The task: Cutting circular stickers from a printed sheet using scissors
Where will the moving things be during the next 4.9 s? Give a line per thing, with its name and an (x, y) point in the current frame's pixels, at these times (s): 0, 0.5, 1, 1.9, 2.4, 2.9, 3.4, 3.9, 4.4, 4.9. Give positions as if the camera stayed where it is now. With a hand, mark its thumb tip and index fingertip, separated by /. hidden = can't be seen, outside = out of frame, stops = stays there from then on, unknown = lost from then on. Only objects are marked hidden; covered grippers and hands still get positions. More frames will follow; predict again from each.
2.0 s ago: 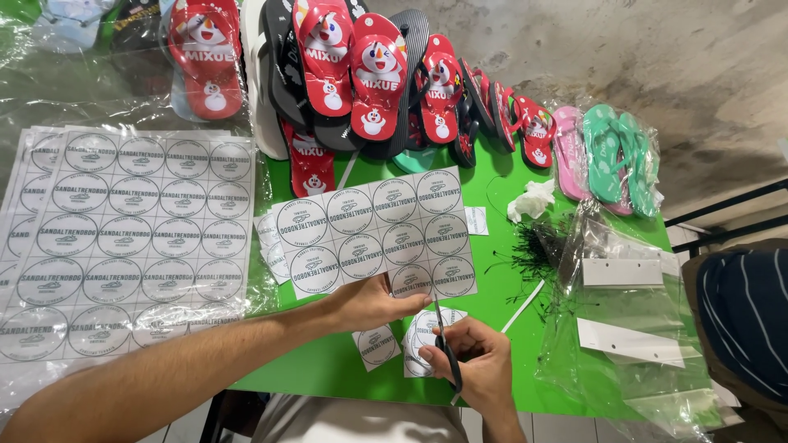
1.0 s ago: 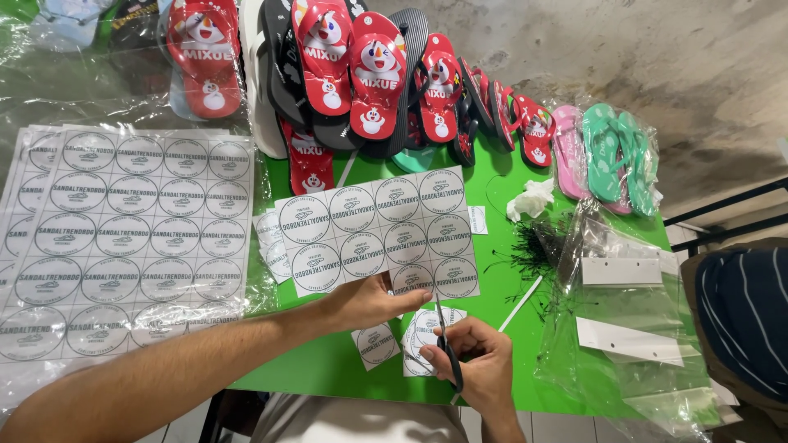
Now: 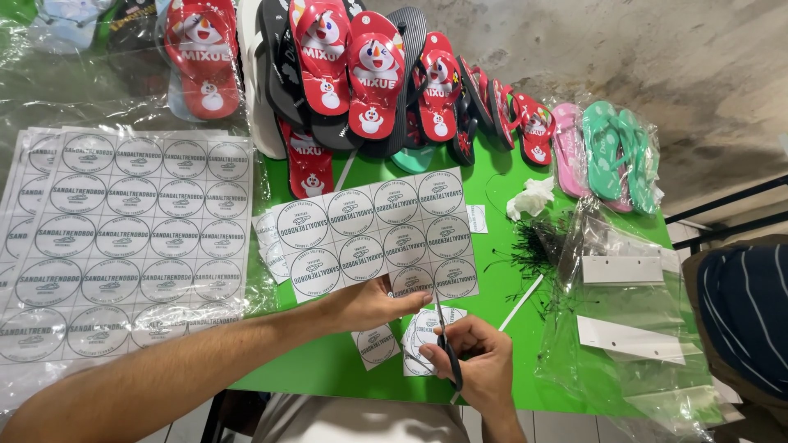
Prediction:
white printed sticker sheet: (377, 234) (379, 237) (379, 238) (380, 239) (381, 240) (383, 242) (384, 244) stops
left hand: (432, 299)/(402, 313) (433, 299)/(418, 312) (433, 302)/(427, 312) (434, 304)/(425, 316) (434, 304)/(414, 320) (435, 307)/(423, 318) (435, 308)/(420, 319) (437, 311)/(419, 322) (436, 311)/(418, 326) (437, 313)/(417, 330)

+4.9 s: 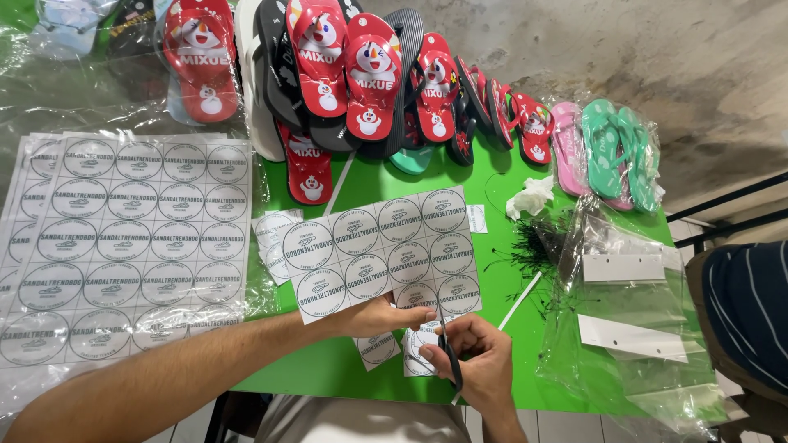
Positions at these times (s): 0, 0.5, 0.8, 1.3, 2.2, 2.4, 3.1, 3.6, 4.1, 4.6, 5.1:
black-handled scissors: (445, 337) (444, 336) (445, 336) (445, 337) (445, 337) (445, 337) (445, 337) (445, 337) (445, 336) (446, 337) (474, 333)
left hand: (436, 313)/(416, 330) (436, 314)/(417, 330) (436, 316)/(416, 331) (435, 316)/(421, 332) (437, 321)/(428, 331) (438, 322)/(426, 332) (439, 325)/(428, 334) (440, 326)/(427, 335) (439, 327)/(434, 331) (438, 325)/(440, 320) (431, 301)/(430, 306)
right hand: (422, 348)/(438, 337) (422, 348)/(437, 336) (422, 349)/(438, 336) (421, 350)/(438, 334) (423, 349)/(442, 335) (423, 349)/(442, 334) (423, 347)/(444, 336) (423, 347)/(445, 338) (424, 347)/(445, 336) (423, 350)/(445, 341) (446, 337)/(463, 319)

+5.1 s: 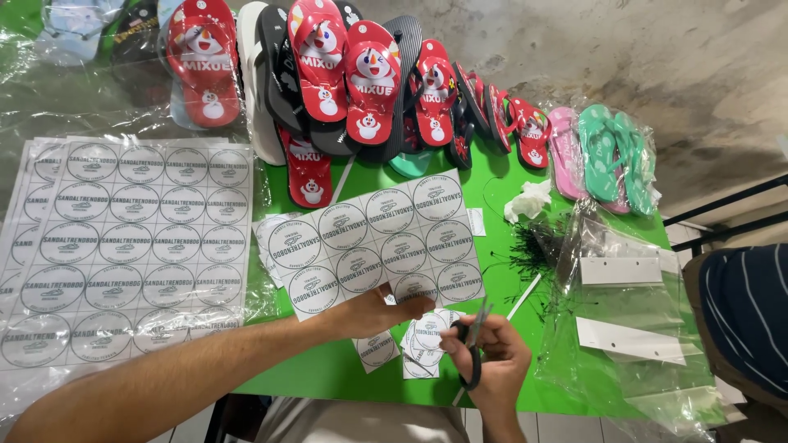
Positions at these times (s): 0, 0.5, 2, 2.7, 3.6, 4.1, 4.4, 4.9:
white printed sticker sheet: (377, 246) (396, 288) (426, 278) (433, 293) stops
black-handled scissors: (473, 336) (515, 343) (468, 347) (474, 352) stops
left hand: (431, 304)/(429, 309) (428, 325)/(425, 306) (419, 285)/(423, 279) (429, 298)/(438, 277) (428, 296)/(438, 278) (428, 297)/(437, 277) (430, 299)/(439, 276) (431, 302)/(440, 275)
right hand: (445, 339)/(462, 322) (491, 335)/(510, 328) (450, 350)/(457, 334) (449, 336)/(457, 326) (445, 338)/(455, 322) (450, 336)/(456, 328) (448, 338)/(454, 327) (445, 341)/(449, 324)

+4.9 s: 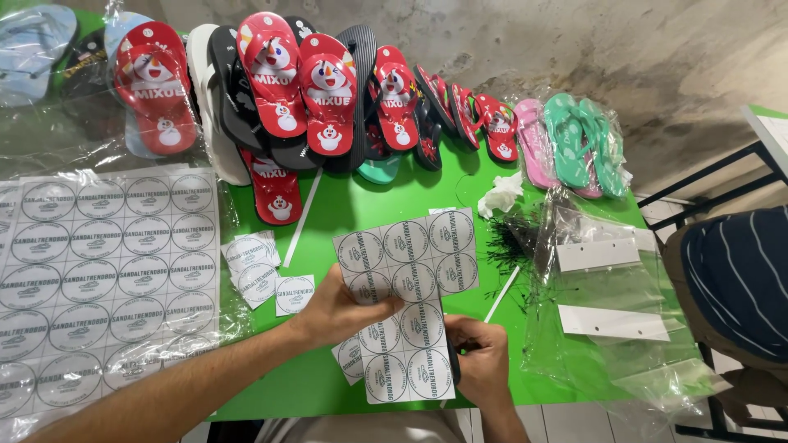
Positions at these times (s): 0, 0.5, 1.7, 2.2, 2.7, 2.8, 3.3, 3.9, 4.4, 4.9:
left hand: (402, 307)/(410, 278) (403, 306)/(410, 281) (402, 306)/(410, 281) (403, 306)/(409, 281) (403, 308)/(408, 290) (403, 309)/(408, 289) (404, 307)/(409, 288) (405, 310)/(408, 291) stops

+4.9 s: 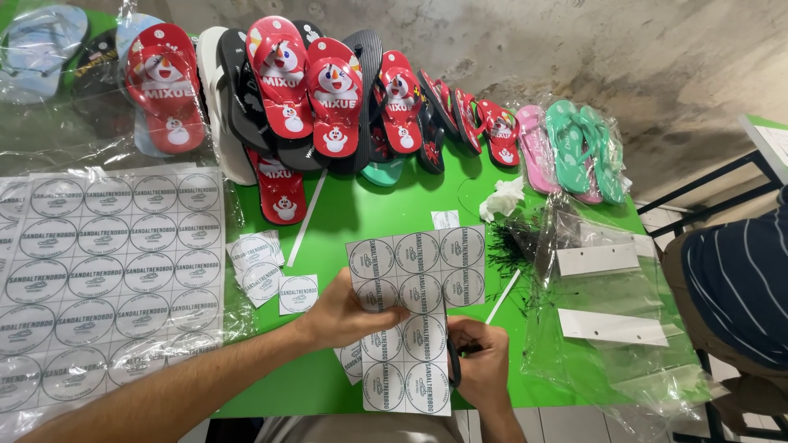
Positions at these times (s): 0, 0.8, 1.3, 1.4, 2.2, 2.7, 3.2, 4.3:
black-handled scissors: (451, 352) (452, 354) (453, 356) (452, 357) (454, 356) (454, 357) (455, 357) (458, 331)

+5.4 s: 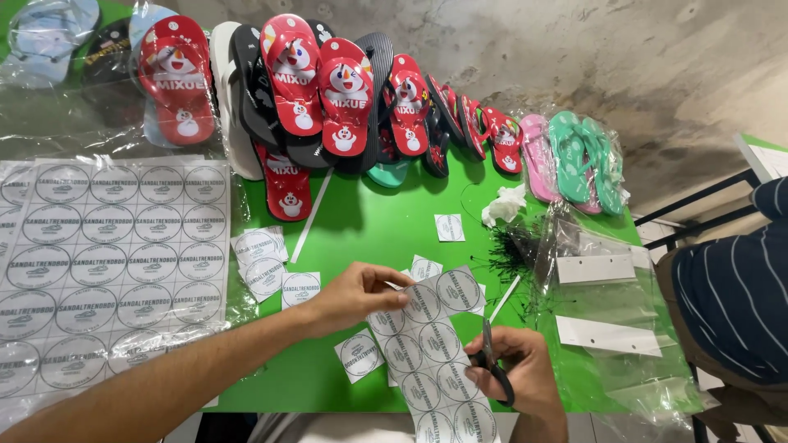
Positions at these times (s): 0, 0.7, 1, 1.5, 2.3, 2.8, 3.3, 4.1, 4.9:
black-handled scissors: (486, 353) (469, 344) (483, 354) hidden hidden hidden hidden (479, 352) (478, 354)
left hand: (406, 302)/(420, 291) (414, 312)/(413, 312) (412, 306)/(418, 304) (417, 315)/(416, 318) (420, 322)/(408, 328) (418, 324)/(403, 329) (419, 322)/(393, 327) (418, 304)/(375, 316) (417, 304)/(373, 313)
right hand: (465, 374)/(466, 355) (461, 360)/(452, 344) (447, 354)/(453, 353) (439, 355)/(439, 341) (435, 351)/(435, 340) (435, 355)/(436, 338) stops

